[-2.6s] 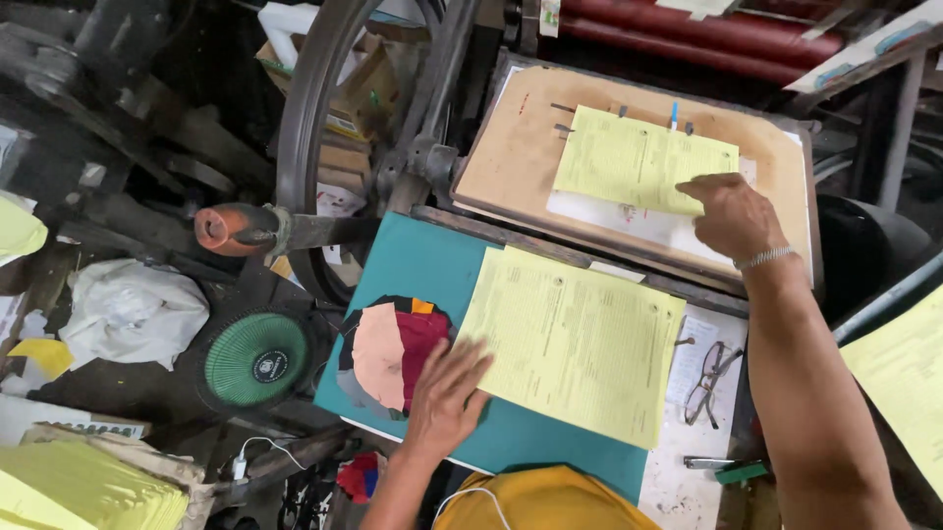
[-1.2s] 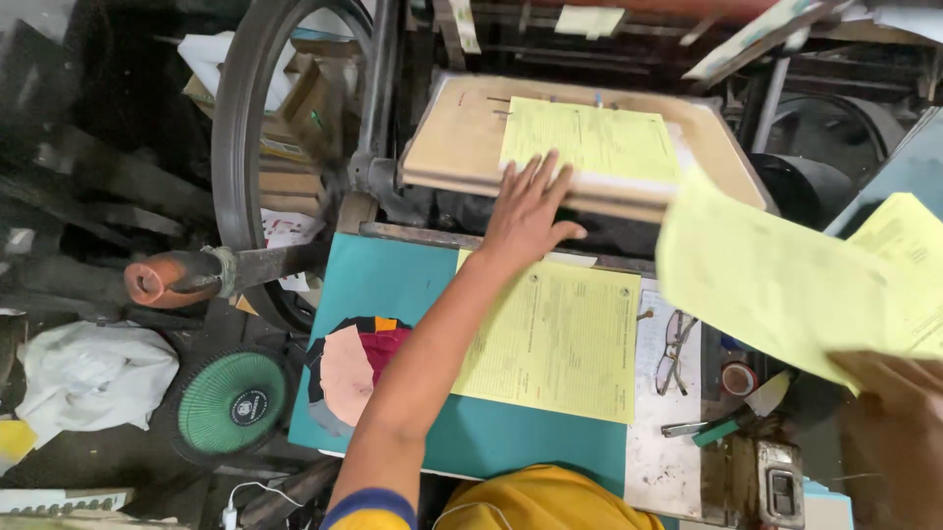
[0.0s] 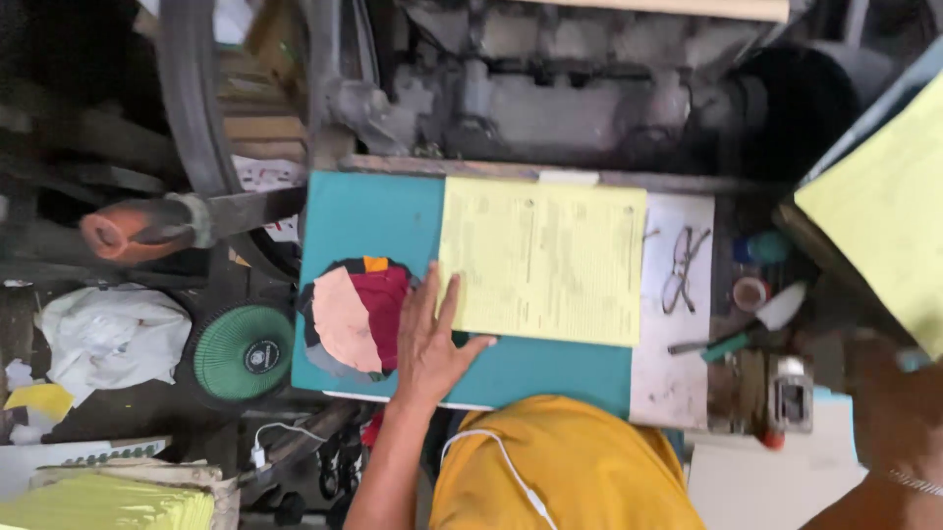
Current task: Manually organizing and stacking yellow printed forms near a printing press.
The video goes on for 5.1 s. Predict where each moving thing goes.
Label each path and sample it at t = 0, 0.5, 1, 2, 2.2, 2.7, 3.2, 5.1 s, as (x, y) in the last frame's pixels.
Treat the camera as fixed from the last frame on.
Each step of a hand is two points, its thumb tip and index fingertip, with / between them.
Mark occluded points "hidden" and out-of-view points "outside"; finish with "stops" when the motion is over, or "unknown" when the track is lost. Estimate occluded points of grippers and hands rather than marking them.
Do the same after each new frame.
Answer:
yellow printed form: (891, 206) (842, 185) (804, 169) hidden hidden hidden (549, 276) (549, 276)
yellow printed form: hidden hidden hidden (894, 198) (911, 212) (850, 184) (787, 155) (603, 59)
left hand: (491, 339)/(453, 274) (492, 306)/(453, 241) (577, 161)/(552, 82) (493, 348)/(453, 288) (487, 339)/(449, 280) (505, 293)/(463, 234) (567, 153)/(545, 79) (573, 186)/(557, 124)

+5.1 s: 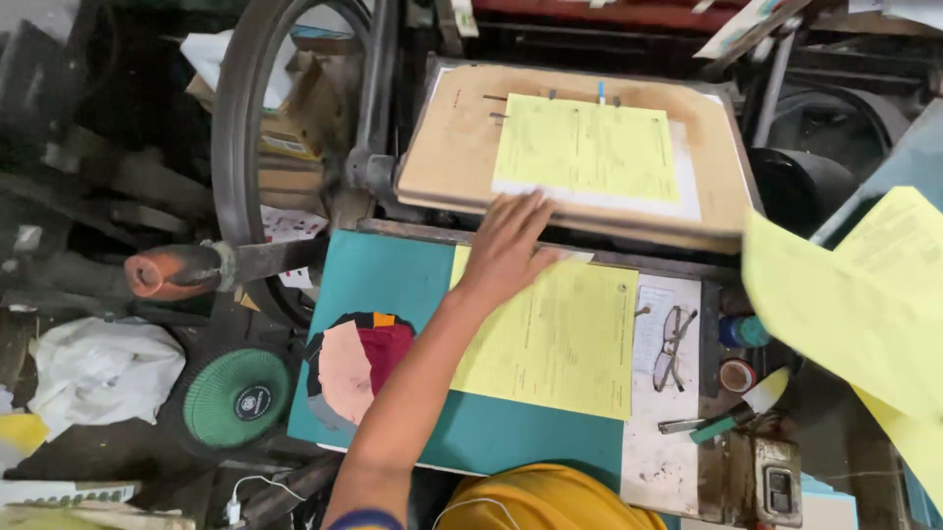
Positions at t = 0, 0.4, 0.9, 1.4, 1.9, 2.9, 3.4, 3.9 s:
yellow printed form: (586, 147) (548, 229) (522, 349) (537, 330) (537, 330) hidden hidden hidden
yellow printed form: hidden (595, 165) (535, 324) stops
yellow printed form: (902, 238) (902, 238) (902, 238) (902, 238) (820, 294) (568, 133) stops
yellow printed form: hidden hidden hidden hidden (883, 223) (883, 223) (892, 283) (812, 271)
left hand: (559, 254)/(545, 199) (485, 259)/(494, 238) (474, 406)/(449, 347) (490, 389)/(453, 330) (528, 292)/(513, 247) (477, 407)/(436, 336) (488, 396)/(454, 317) (551, 256)/(542, 211)

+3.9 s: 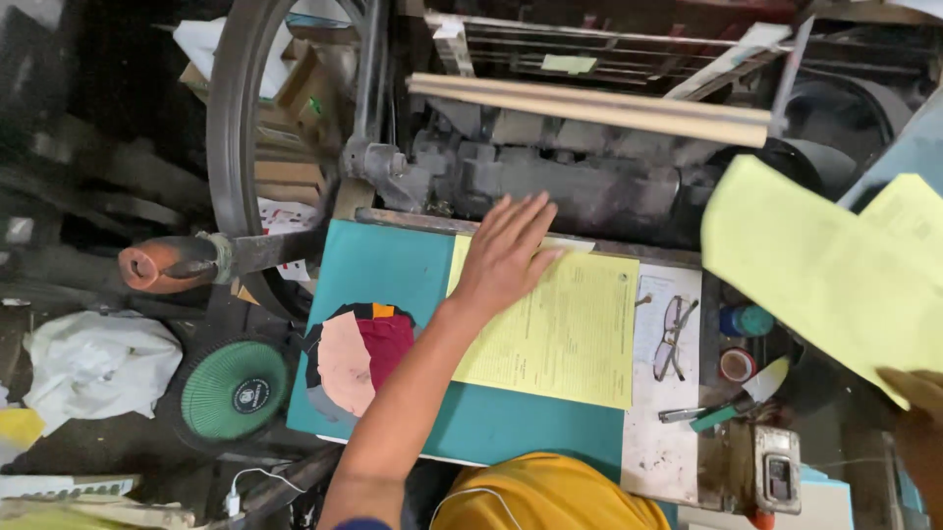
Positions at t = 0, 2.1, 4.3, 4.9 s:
yellow printed form: (818, 272) hidden (557, 310) hidden
yellow printed form: (908, 213) (810, 235) (592, 106) (521, 315)
yellow printed form: hidden hidden (744, 226) (588, 124)
left hand: (555, 252)/(547, 206) (553, 249)/(541, 197) (578, 207)/(562, 147) (444, 367)/(452, 345)
right hand: (879, 371)/(857, 352) (872, 350)/(847, 336) (826, 299)/(811, 296) (653, 164)/(636, 155)

